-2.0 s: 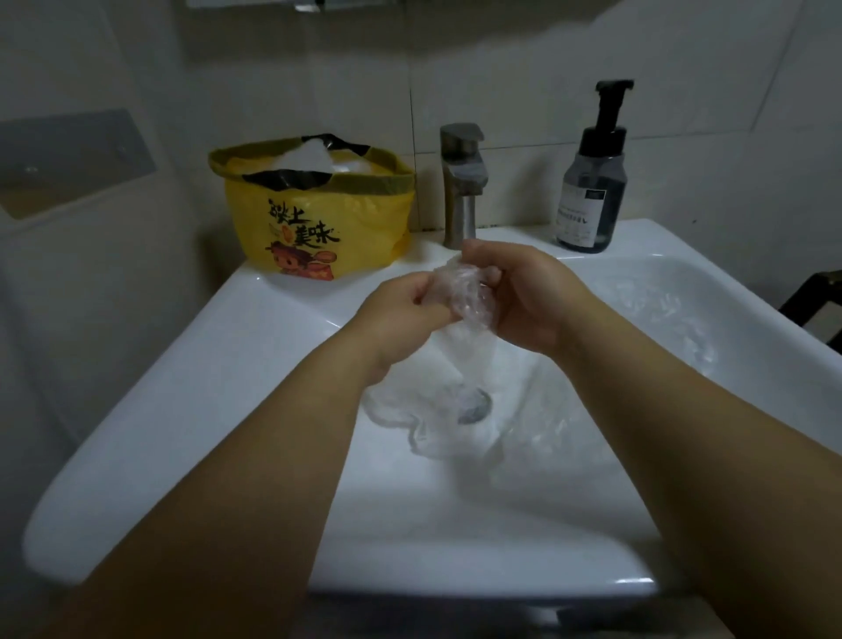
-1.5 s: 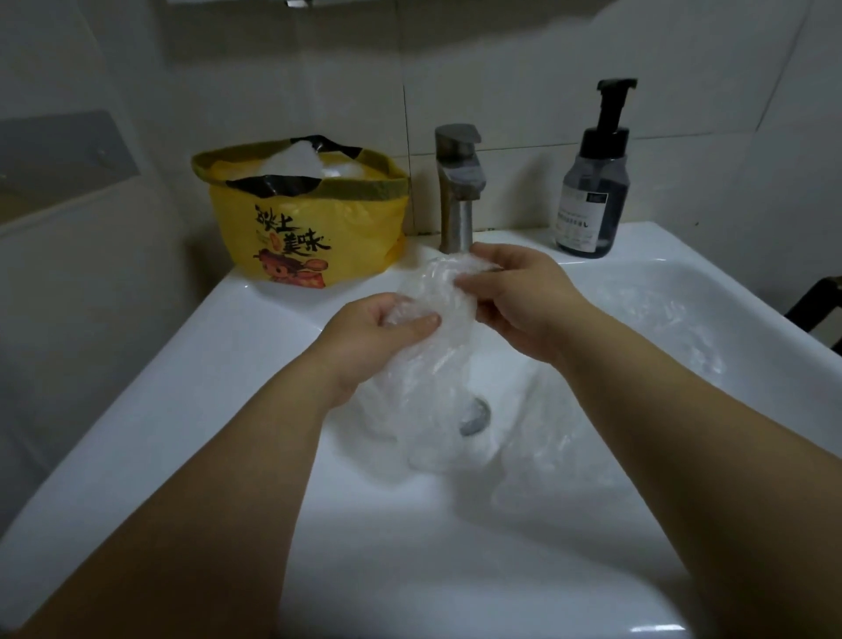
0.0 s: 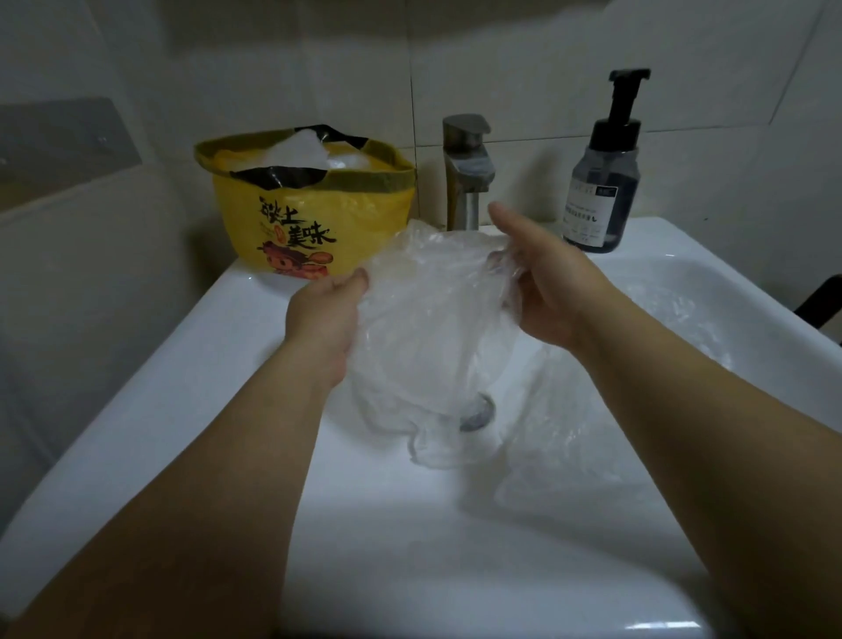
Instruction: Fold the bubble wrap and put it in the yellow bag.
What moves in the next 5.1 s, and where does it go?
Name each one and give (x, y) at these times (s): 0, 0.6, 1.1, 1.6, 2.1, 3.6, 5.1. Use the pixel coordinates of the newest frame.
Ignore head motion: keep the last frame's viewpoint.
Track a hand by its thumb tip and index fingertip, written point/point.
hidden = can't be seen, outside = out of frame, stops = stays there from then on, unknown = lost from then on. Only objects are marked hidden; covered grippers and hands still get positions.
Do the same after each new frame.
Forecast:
clear bubble wrap piece: (432, 316) (461, 363) (451, 335) (454, 350) (459, 355) (438, 290) (426, 302)
left hand: (368, 265)/(370, 278) (452, 300)/(456, 292) (434, 311)/(437, 328) (458, 281)/(434, 287) (446, 297)/(434, 285) (399, 258)/(411, 266) (373, 294)/(367, 267)
right hand: (480, 212)/(453, 235) (436, 314)/(435, 289) (485, 247)/(470, 263) (463, 252)/(460, 288) (466, 274)/(474, 290) (492, 225)/(476, 264) (488, 311)/(487, 269)

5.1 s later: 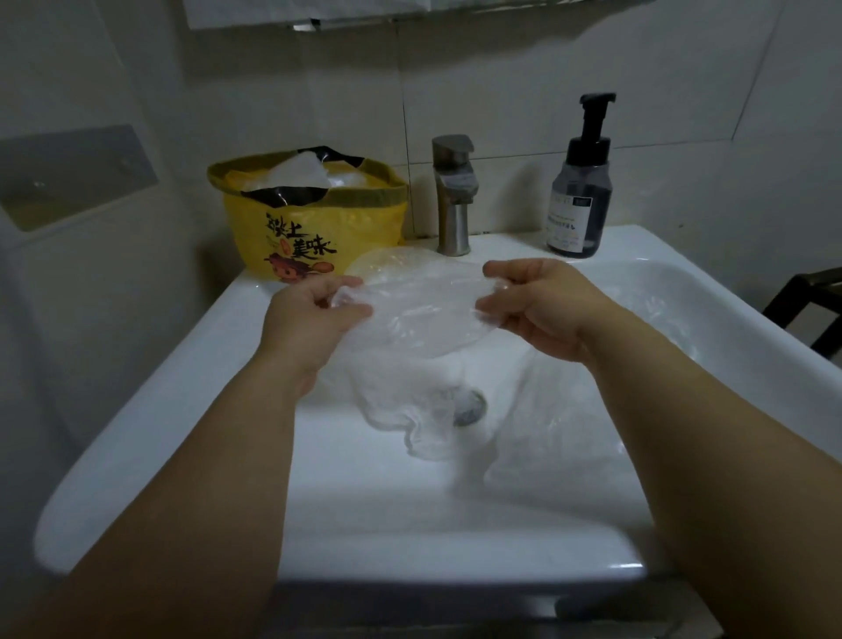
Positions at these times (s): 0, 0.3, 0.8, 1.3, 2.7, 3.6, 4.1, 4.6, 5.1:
clear bubble wrap piece: (418, 303) (419, 306) (430, 301) (406, 294) (370, 263) (424, 295) (414, 325) (432, 289) (443, 292)
left hand: (370, 296)/(364, 272) (371, 283)/(368, 278) (372, 262)/(398, 297) (363, 299)/(358, 275) (363, 273)/(360, 267) (420, 328)/(439, 291) (413, 296)/(421, 301) (396, 296)/(413, 282) (403, 296)/(420, 281)
right hand: (474, 309)/(473, 273) (473, 275)/(476, 286) (494, 245)/(496, 259) (462, 298)/(461, 301) (452, 275)/(420, 230) (426, 278)/(427, 291) (413, 300)/(439, 268) (447, 297)/(431, 280) (464, 287)/(451, 270)

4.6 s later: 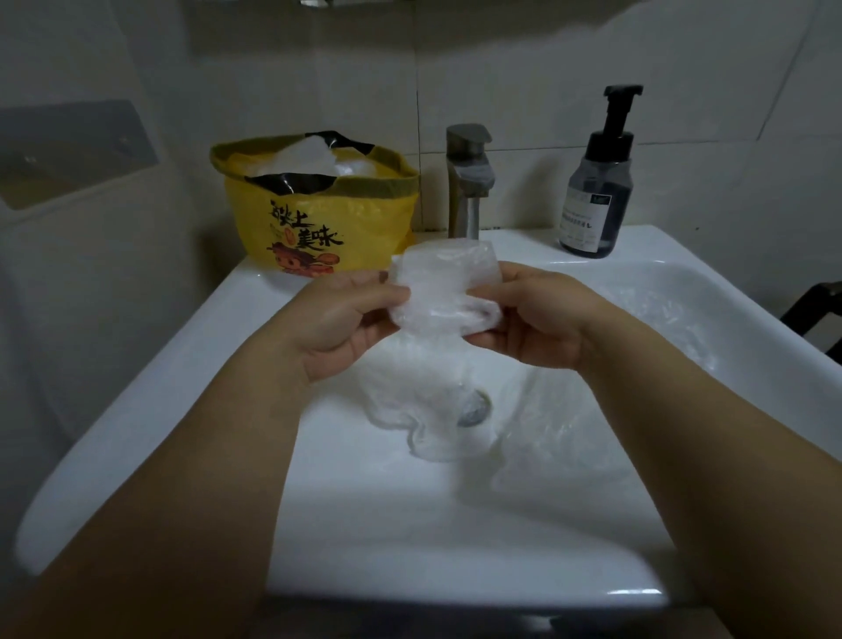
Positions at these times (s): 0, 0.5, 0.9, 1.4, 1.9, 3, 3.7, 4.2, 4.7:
clear bubble wrap piece: (443, 286) (456, 290) (451, 317) (444, 275) (411, 270) (442, 270) (435, 270) (442, 273) (445, 285)
left hand: (406, 292)/(424, 277) (414, 292)/(432, 278) (432, 300)/(422, 308) (419, 254)/(397, 236) (428, 249)/(468, 262) (389, 271)/(419, 270) (429, 279)/(422, 239) (422, 274)/(422, 262) (426, 287)/(435, 276)
right hand: (460, 295)/(444, 276) (478, 285)/(466, 267) (454, 276)/(454, 301) (443, 296)/(443, 302) (416, 303)/(418, 314) (475, 278)/(466, 270) (452, 280)/(463, 240) (462, 269)/(466, 278) (473, 290)/(455, 283)

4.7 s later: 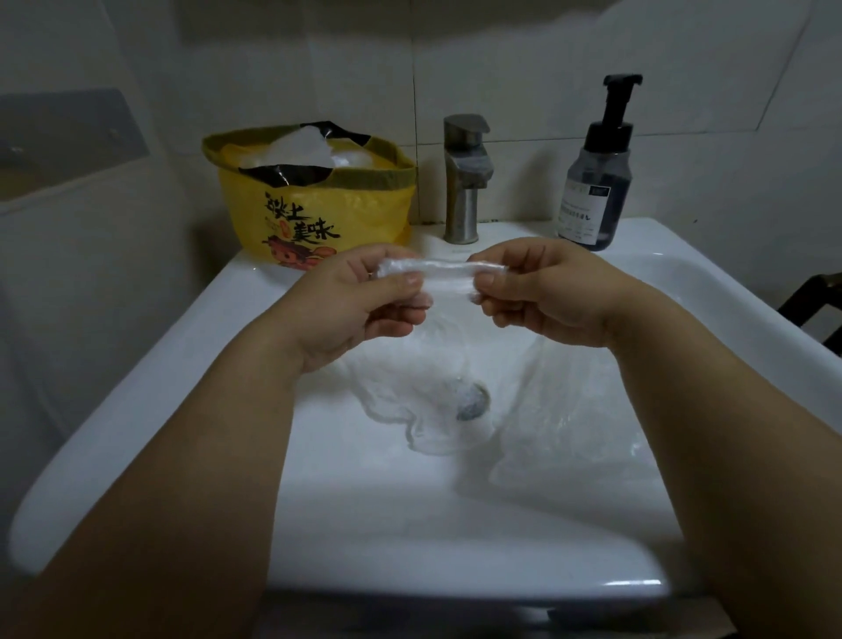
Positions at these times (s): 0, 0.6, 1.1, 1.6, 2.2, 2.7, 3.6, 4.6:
clear bubble wrap piece: (443, 277) (446, 275) (388, 243) (380, 273) (336, 203) (293, 100) (327, 163) (338, 152)
left hand: (424, 279)/(433, 268) (420, 278)/(427, 262) (434, 232)/(446, 246) (367, 206)/(386, 229) (279, 122)/(315, 183) (279, 69)/(283, 100) (289, 152)/(292, 168) (399, 315)/(407, 313)
right hand: (471, 282)/(453, 275) (468, 282)/(462, 265) (424, 275)/(422, 303) (408, 294)/(408, 311) (369, 195)/(361, 191) (314, 103)/(315, 108) (346, 104)/(327, 107) (427, 268)/(423, 251)

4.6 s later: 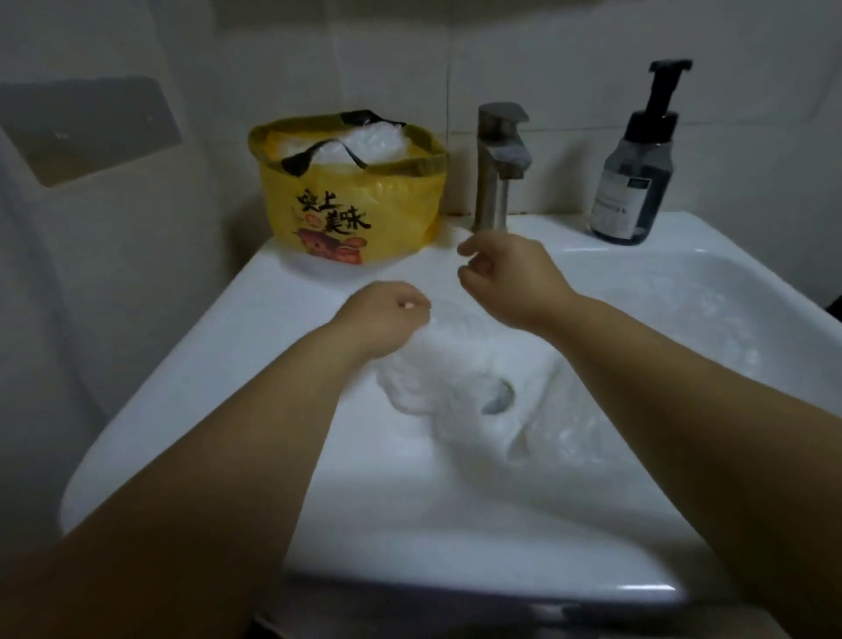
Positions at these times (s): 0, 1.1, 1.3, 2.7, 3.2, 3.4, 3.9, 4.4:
clear bubble wrap piece: (434, 358) (480, 293) (476, 279) (463, 281) (460, 293) (476, 306) (472, 297) (469, 281)
clear bubble wrap piece: (463, 415) (431, 406) (404, 390) (447, 425) stops
left hand: (430, 309)/(438, 307) (463, 303)/(467, 291) (390, 311)/(400, 311) (475, 289)/(468, 273) (440, 268)/(451, 263) (469, 310)/(469, 280) (408, 244)/(415, 251) (409, 242)/(392, 219)
right hand: (461, 261)/(456, 244) (504, 282)/(493, 279) (533, 261)/(529, 254) (498, 321)/(486, 221) (489, 315)/(493, 230) (496, 264)/(505, 241) (519, 250)/(525, 233) (567, 230)/(538, 239)

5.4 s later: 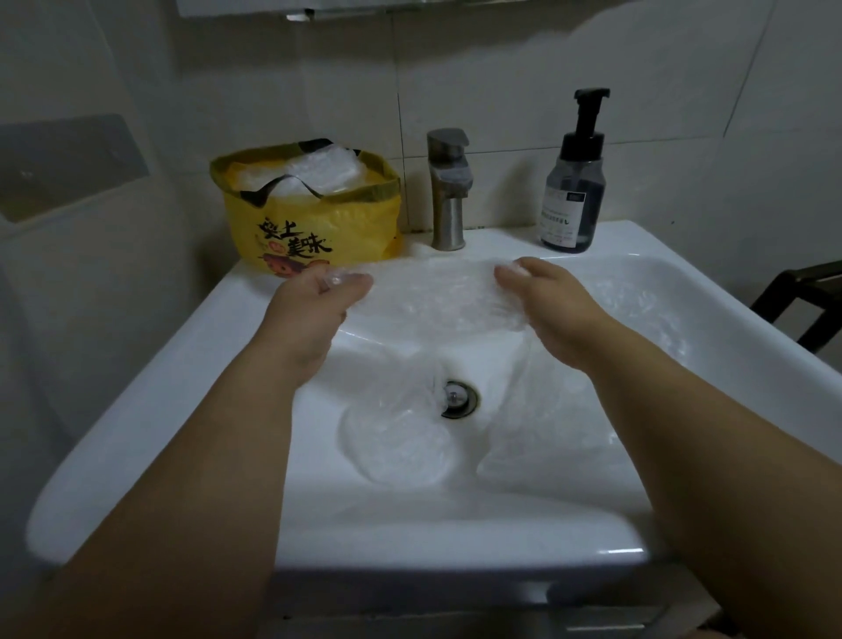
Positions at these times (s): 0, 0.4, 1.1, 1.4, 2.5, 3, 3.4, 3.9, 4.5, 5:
clear bubble wrap piece: (428, 300) (444, 300) (452, 262) (445, 237) (403, 276) (399, 296) (375, 298) (418, 303) (435, 283) (423, 293)
left hand: (371, 277)/(363, 279) (367, 276)/(338, 248) (448, 336)/(447, 325) (448, 313)/(450, 298) (423, 279)/(425, 278) (363, 272)/(359, 274) (367, 297)/(365, 297) (412, 291)/(425, 286) (416, 274)/(431, 277) (409, 278)/(415, 278)
right hand: (491, 269)/(483, 280) (488, 255)/(497, 262) (422, 271)/(400, 285) (426, 263)/(389, 297) (408, 312)/(403, 318) (440, 283)/(413, 251) (396, 315)/(391, 319) (420, 291)/(441, 324) (444, 259)/(454, 251) (437, 258)/(425, 275)

